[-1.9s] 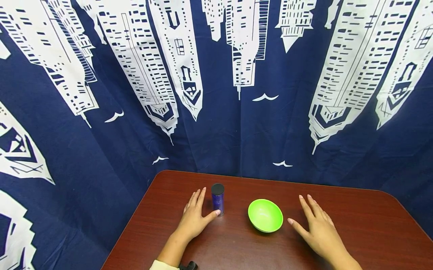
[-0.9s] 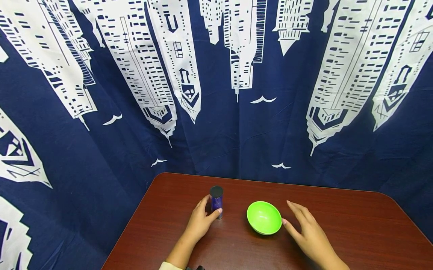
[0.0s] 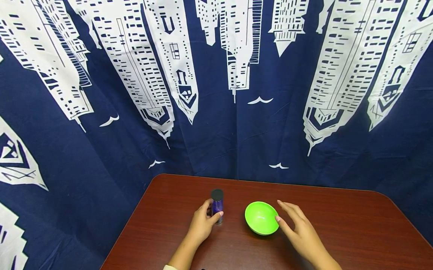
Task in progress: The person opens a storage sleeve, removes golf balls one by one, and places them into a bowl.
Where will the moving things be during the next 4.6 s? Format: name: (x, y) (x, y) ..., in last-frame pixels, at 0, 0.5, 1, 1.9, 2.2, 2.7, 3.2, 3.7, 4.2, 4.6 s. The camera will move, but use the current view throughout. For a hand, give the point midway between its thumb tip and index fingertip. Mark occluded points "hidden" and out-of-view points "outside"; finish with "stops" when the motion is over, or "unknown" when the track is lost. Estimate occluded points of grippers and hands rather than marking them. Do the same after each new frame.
clear plastic storage sleeve: (217, 208) (224, 212) (231, 214) (237, 220) (239, 222) (240, 224) (240, 224) (241, 224) (240, 224) (238, 222)
black round cap: (217, 194) (228, 198) (238, 204) (249, 214) (252, 218) (254, 222) (255, 224) (256, 224) (256, 222) (259, 220)
blue golf ball: (217, 203) (226, 207) (234, 211) (242, 217) (245, 219) (246, 223) (246, 224) (247, 224) (247, 222) (246, 219)
blue golf ball: (217, 210) (224, 213) (229, 216) (234, 221) stops
blue golf ball: (217, 217) (221, 219) (224, 221) (227, 224) stops
left hand: (223, 205) (232, 209) (239, 213) (244, 220) stops
right hand: (280, 208) (272, 210) (264, 212) (254, 217) (255, 217) (255, 223) (256, 224) (257, 224) (256, 222) (260, 220)

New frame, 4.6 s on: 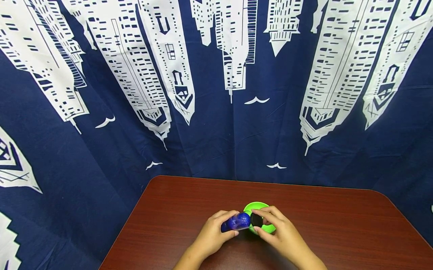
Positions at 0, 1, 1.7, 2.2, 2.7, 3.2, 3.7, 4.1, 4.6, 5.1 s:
clear plastic storage sleeve: (236, 222) (226, 212) (223, 210) (223, 210) (222, 209) (222, 210) (223, 209) (225, 208) (227, 210) (230, 213)
black round cap: (256, 220) (280, 216) (287, 219) (289, 226) stops
blue golf ball: (244, 220) (230, 205) (227, 203) (227, 203) (226, 203) (226, 203) (227, 203) (229, 202) (234, 206) (238, 210)
blue golf ball: (233, 223) (224, 213) (222, 212) (222, 212) (221, 212) (221, 212) (222, 211) (223, 210) (225, 212) (227, 214)
blue golf ball: (225, 226) (218, 221) (216, 220) (216, 220) (216, 219) (216, 219) (216, 218) (216, 217) (218, 218) (219, 219)
left hand: (243, 222) (232, 210) (229, 208) (229, 208) (229, 208) (228, 208) (229, 207) (231, 207) (234, 209) (236, 213)
right hand: (258, 220) (281, 214) (289, 217) (290, 225) (289, 228) (288, 226) (286, 215) (281, 214) (275, 214) (271, 215)

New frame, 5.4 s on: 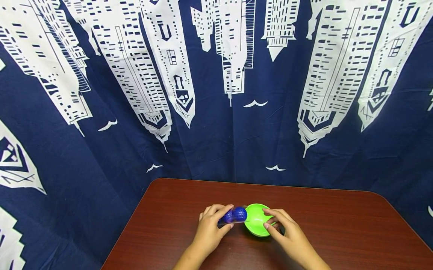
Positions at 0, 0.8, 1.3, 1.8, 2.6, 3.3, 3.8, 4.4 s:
blue golf ball: (240, 214) (246, 218) (246, 219) (249, 220) (254, 221) (256, 218) stops
blue golf ball: (229, 217) (234, 218) (236, 218) (237, 219) (240, 219) (233, 219) (229, 215) (228, 213)
right hand: (268, 217) (260, 220) (259, 220) (259, 221) (259, 221) (260, 218) (263, 217) (260, 219)

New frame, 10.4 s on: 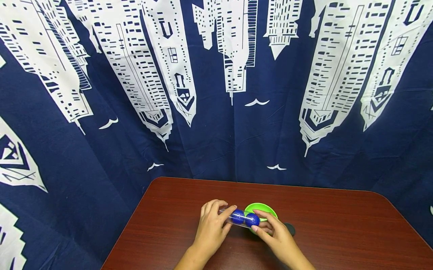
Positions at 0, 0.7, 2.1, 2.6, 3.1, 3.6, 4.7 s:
blue golf ball: (252, 221) (253, 221) (255, 218) (258, 215) (262, 215) (265, 216) (266, 221)
blue golf ball: (237, 217) (238, 217) (221, 213) (219, 214) (221, 217) stops
right hand: (257, 219) (258, 220) (259, 218) (263, 215) (265, 213) (268, 215) (268, 221)

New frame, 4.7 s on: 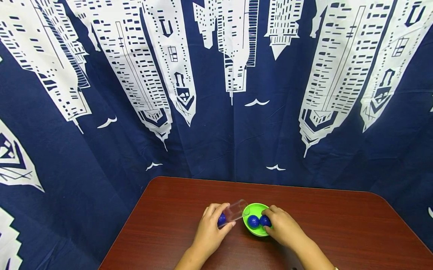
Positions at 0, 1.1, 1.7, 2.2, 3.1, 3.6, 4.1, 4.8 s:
blue golf ball: (222, 219) (222, 219) (221, 218) (221, 218) (218, 210) (219, 209) (219, 209) (236, 216)
right hand: (268, 222) (268, 222) (267, 218) (266, 214) (263, 212) (260, 214) (258, 216) (256, 218)

